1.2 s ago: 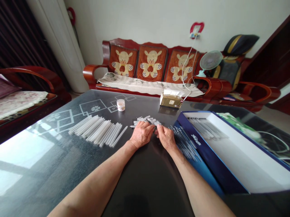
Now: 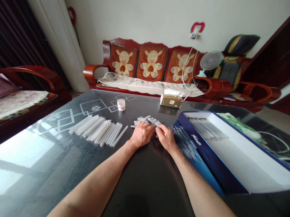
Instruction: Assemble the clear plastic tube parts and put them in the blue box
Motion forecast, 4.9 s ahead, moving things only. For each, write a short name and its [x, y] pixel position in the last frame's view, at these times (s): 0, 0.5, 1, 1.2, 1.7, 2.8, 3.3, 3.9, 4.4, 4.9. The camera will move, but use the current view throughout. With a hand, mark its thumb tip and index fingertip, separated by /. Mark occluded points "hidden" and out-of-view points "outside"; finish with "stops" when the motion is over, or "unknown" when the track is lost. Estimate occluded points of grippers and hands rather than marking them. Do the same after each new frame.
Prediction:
translucent plastic pen tube: [144, 127] [144, 127] [142, 122] [141, 119] [143, 120] [146, 126] [145, 127] [148, 128] [148, 127] [151, 126]
left hand: [154, 130]/[154, 128] [154, 130]/[154, 130] [149, 122]/[149, 123] [143, 117]/[144, 123] [145, 120]/[147, 119] [154, 130]/[156, 125] [154, 130]/[156, 126] [157, 129]/[153, 139] [154, 130]/[152, 132] [154, 130]/[155, 124]

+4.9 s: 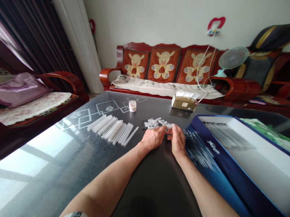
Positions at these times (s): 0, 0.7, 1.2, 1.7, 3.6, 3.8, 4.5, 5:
translucent plastic pen tube: [162, 128] [204, 122] hidden hidden hidden hidden hidden hidden
translucent plastic pen tube: [131, 136] [131, 136] [131, 136] [131, 136] [138, 133] [145, 136] [156, 133] [152, 132]
small translucent pen cap: [170, 127] [224, 127] hidden hidden hidden hidden hidden hidden
left hand: [165, 132]/[166, 127] [160, 127]/[162, 121] [155, 126]/[158, 122] [150, 122]/[152, 120] [138, 127]/[140, 125] [141, 136]/[146, 131] [162, 136]/[162, 130] [162, 134]/[163, 131]
right hand: [173, 126]/[169, 125] [214, 126]/[211, 123] unknown

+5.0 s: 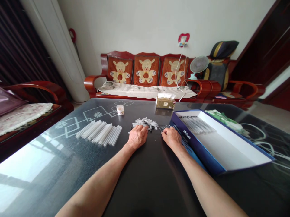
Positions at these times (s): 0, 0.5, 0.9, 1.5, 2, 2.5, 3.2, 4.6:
thin pen refill: hidden [166, 128] [162, 129] [156, 128] [149, 130] hidden hidden hidden
left hand: [147, 131]/[148, 128] [148, 131]/[149, 127] [149, 132]/[149, 128] [148, 132]/[148, 131] [149, 132]/[148, 131] [147, 132]/[146, 133] [145, 130]/[147, 126] [148, 133]/[149, 131]
right hand: [163, 132]/[163, 135] [164, 125]/[164, 127] [158, 129]/[158, 124] [159, 127]/[156, 128] [153, 130]/[150, 128] [162, 125]/[163, 126] [151, 135]/[147, 132] [151, 131]/[149, 129]

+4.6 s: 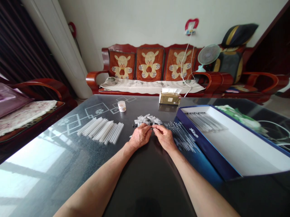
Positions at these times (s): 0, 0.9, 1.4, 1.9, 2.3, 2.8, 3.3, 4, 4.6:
translucent plastic pen tube: [141, 131] [142, 128] [142, 129] [142, 128] [142, 129] [142, 129] [147, 122] [139, 119] [131, 120]
left hand: [151, 130]/[153, 129] [152, 130]/[153, 127] [152, 130]/[153, 128] [152, 131]/[153, 129] [152, 131]/[153, 129] [152, 131]/[153, 129] [149, 125]/[148, 124] [142, 121]/[142, 117] [131, 118]/[132, 117]
right hand: [154, 129]/[152, 126] [154, 127]/[153, 130] [154, 128]/[154, 131] [155, 127]/[154, 132] [155, 128]/[154, 131] [155, 128]/[154, 131] [159, 124]/[157, 127] [150, 133]/[148, 132] [145, 130]/[141, 129]

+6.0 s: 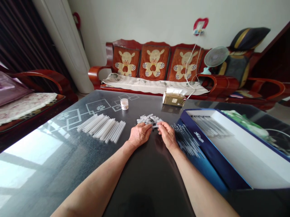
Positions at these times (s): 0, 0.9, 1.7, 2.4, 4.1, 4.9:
translucent plastic pen tube: [145, 128] [145, 128] [146, 129] [149, 128] [221, 124] hidden
left hand: [151, 129]/[152, 126] [151, 128]/[149, 132] [150, 129]/[148, 132] [151, 129]/[151, 128] [141, 123]/[144, 119] [144, 126]/[146, 123]
right hand: [160, 125]/[157, 124] [157, 124]/[156, 122] [155, 125]/[156, 125] [156, 127]/[154, 127] [225, 118]/[226, 122] [161, 138]/[159, 139]

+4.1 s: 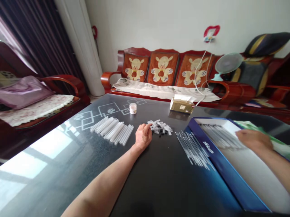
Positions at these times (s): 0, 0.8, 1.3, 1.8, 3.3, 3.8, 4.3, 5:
translucent plastic pen tube: [129, 136] [129, 136] [129, 136] [136, 139] [145, 134] [149, 131] stops
thin pen refill: hidden hidden hidden hidden hidden [181, 133] [174, 128] [172, 126]
left hand: [148, 128]/[151, 125] [151, 132]/[153, 129] [134, 141]/[132, 133] [134, 143]/[139, 139] [154, 134]/[154, 130] [161, 132]/[160, 128] [159, 130]/[158, 128] [159, 130]/[159, 129]
right hand: [237, 129]/[238, 133] [168, 145]/[165, 146] [167, 145]/[165, 147] [167, 145]/[165, 147] [177, 138]/[179, 140] [178, 131]/[177, 131] [168, 127]/[166, 124] [163, 127]/[161, 128]

